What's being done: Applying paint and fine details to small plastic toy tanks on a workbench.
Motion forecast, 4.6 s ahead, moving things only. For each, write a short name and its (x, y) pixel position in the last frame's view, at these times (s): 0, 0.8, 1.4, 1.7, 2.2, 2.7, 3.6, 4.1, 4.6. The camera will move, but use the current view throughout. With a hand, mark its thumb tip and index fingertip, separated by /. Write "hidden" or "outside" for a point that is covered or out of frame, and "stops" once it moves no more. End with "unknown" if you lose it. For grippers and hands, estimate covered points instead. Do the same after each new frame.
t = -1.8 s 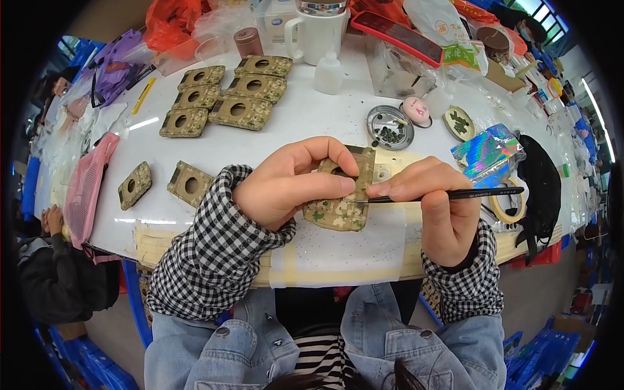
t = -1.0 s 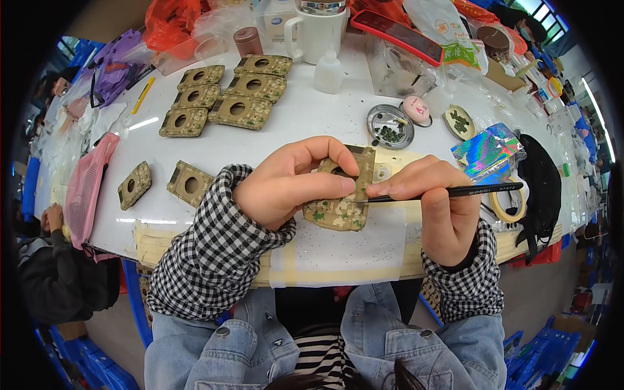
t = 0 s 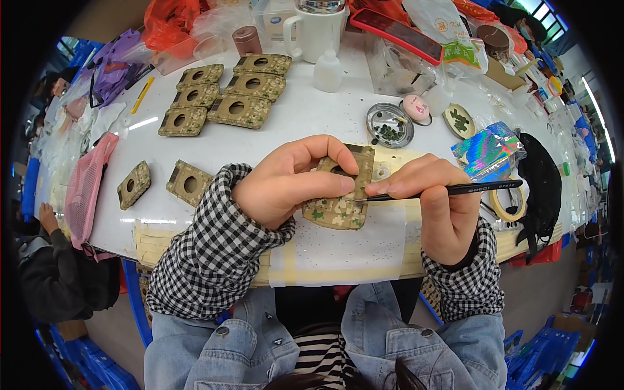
black tweezers: (444, 191) (444, 191) (445, 193) (460, 172) (473, 147) (451, 196) (426, 221) (425, 221) (438, 204)
left hand: (350, 184)/(354, 169) (350, 184)/(354, 169) (349, 187)/(353, 171) (341, 178)/(349, 168) (335, 164)/(345, 168) (339, 186)/(343, 170) (346, 200)/(354, 185) unknown
right hand: (422, 190)/(395, 189) (420, 192)/(392, 189) (424, 192)/(395, 192) (482, 164)/(433, 159) (493, 139)/(449, 130) (445, 204)/(409, 193) (408, 240)/(383, 223) (405, 244)/(381, 223) unknown

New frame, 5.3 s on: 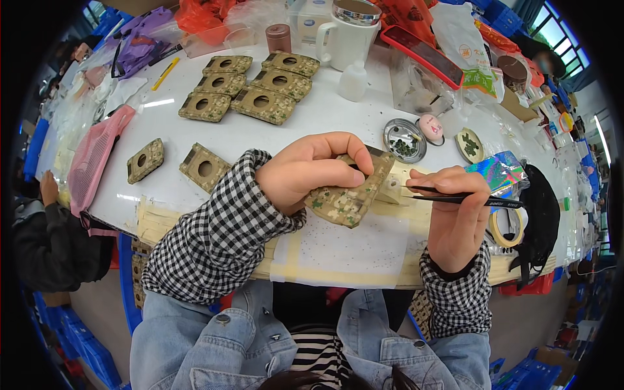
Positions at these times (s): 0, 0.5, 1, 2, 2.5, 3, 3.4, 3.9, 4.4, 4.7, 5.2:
camouflage toy tank hull: (351, 187) (352, 185) (362, 181) (359, 184) (360, 184) (358, 186) (358, 186) (357, 187) (355, 180) (353, 170) (355, 164)
black tweezers: (462, 199) (457, 203) (458, 210) (446, 210) (446, 209) (445, 209) (445, 209) (444, 210) (464, 206) (475, 199) (473, 191)
left hand: (356, 179)/(365, 169) (359, 172)/(367, 167) (350, 156)/(373, 160) (354, 160)/(373, 164) (354, 162)/(373, 166) (355, 162)/(374, 166) (355, 163)/(374, 167) (354, 164)/(374, 167) (351, 163)/(365, 165) (354, 165)/(365, 158) (354, 162)/(365, 154)
right hand: (480, 197)/(441, 184) (468, 203)/(430, 189) (463, 216)/(428, 193) (451, 212)/(415, 198) (446, 208)/(411, 198) (439, 207)/(409, 198) (439, 207)/(409, 198) (437, 208)/(408, 200) (482, 206)/(439, 183) (486, 201)/(449, 173) (475, 185)/(448, 166)

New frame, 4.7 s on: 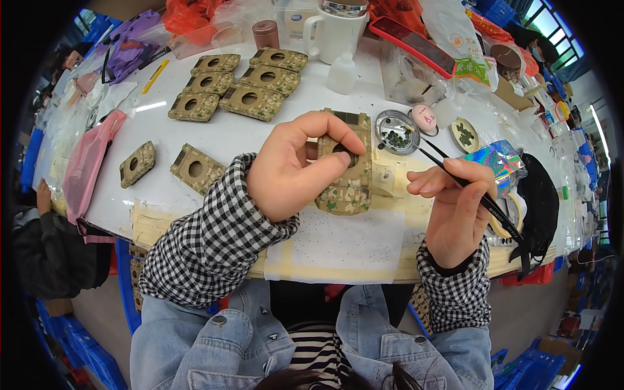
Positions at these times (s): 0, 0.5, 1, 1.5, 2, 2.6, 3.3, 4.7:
camouflage toy tank hull: (345, 164) (348, 158) (161, 181) (179, 197) (189, 195) (193, 189) hidden (186, 194)
camouflage toy tank hull: (137, 164) (137, 164) (137, 164) (137, 164) (137, 164) (140, 159) (264, 209) (395, 178)
black tweezers: (471, 189) (469, 181) (483, 167) (482, 167) (478, 167) (472, 174) (462, 194) (464, 204)
left hand: (344, 159)/(354, 151) (344, 156)/(355, 146) (153, 175)/(149, 147) (179, 197)/(159, 166) (174, 201)/(164, 176) (138, 181)/(135, 147) (249, 244)/(274, 178) (167, 221)/(185, 163)
right hand: (482, 191)/(443, 163) (471, 174)/(442, 156) (491, 159)/(462, 141) (489, 158)/(458, 141) (484, 158)/(455, 143) (472, 157)/(448, 152) (450, 196)/(434, 179) (396, 225)/(449, 192)

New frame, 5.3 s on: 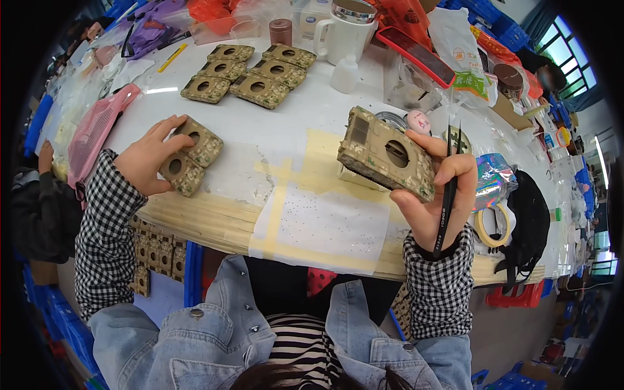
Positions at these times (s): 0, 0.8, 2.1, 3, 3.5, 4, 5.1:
camouflage toy tank hull: (180, 170) (143, 157) stops
camouflage toy tank hull: (197, 141) (156, 132) stops
camouflage toy tank hull: (389, 154) (364, 143) (312, 98) (293, 106) (293, 108) (293, 108) (275, 56)
black tweezers: (449, 190) (433, 186) (417, 174) (423, 170) (419, 170) hidden (426, 176)
left hand: (170, 186)/(189, 140) (301, 213)/(316, 122) (279, 69)/(320, 80) (284, 79)/(324, 90) (286, 81)/(325, 90) (286, 81)/(324, 90) (238, 49)/(270, 44)
right hand: (389, 197)/(437, 174) (361, 183)/(416, 168) (387, 160)/(395, 147) (395, 152)/(402, 144) (393, 155)/(399, 144) unknown

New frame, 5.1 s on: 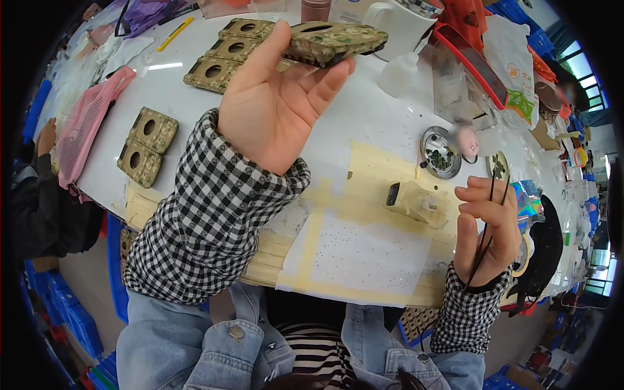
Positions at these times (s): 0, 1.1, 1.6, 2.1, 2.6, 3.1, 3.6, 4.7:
camouflage toy tank hull: (330, 43) (327, 51) (360, 78) (365, 88) (351, 69) (207, 8) (215, 11) (361, 97)
black tweezers: (488, 230) (483, 236) (482, 230) (480, 233) (484, 232) (409, 201) (361, 161) (510, 231)
left hand: (273, 26)/(320, 25) (352, 49)/(317, 22) (371, 101)/(339, 40) (375, 107)/(338, 49) (372, 94)/(316, 28) outside/(167, 6) (179, 1)/(203, 11) (336, 69)/(341, 53)
right hand: (456, 209)/(468, 205) (443, 218)/(469, 226) (449, 210)/(471, 223) (448, 211)/(472, 224) (449, 210)/(474, 225) (395, 196)/(406, 188) (363, 168)/(359, 158) (456, 204)/(495, 215)

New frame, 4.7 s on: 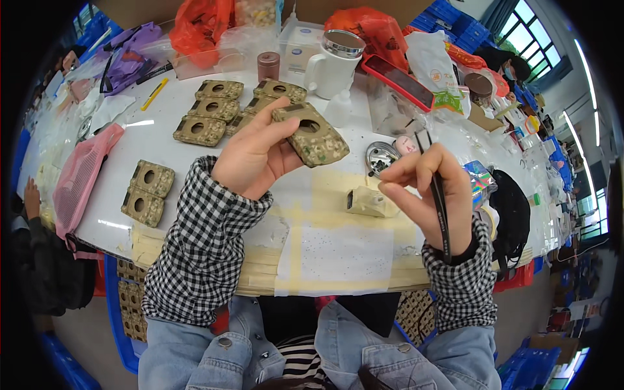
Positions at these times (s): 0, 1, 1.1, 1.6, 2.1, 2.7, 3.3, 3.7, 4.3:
camouflage toy tank hull: (311, 134) (336, 197) (337, 198) (337, 201) (342, 205) (341, 206) (340, 207) (325, 176) (320, 156)
black tweezers: (437, 193) (403, 213) (402, 213) (404, 214) (403, 213) (403, 213) (406, 214) (423, 211) (418, 210)
tiny olive plastic detail part: hidden hidden hidden hidden (351, 195) (349, 191) (349, 196) (371, 186) (364, 187)
left hand: (290, 117)/(293, 103) (350, 198)/(346, 198) (350, 197)/(347, 199) (343, 185)/(340, 196) (350, 190)/(347, 203) (347, 183)/(343, 203) (349, 186)/(343, 205) (332, 162)/(324, 107) (304, 131)/(332, 127)
right hand: (388, 187)/(420, 185) (365, 199)/(385, 205) (364, 201)/(384, 206) (364, 199)/(386, 207) (365, 197)/(385, 205) (364, 197)/(385, 204) (366, 200)/(389, 207) (385, 189)/(410, 199) (380, 191)/(403, 201)

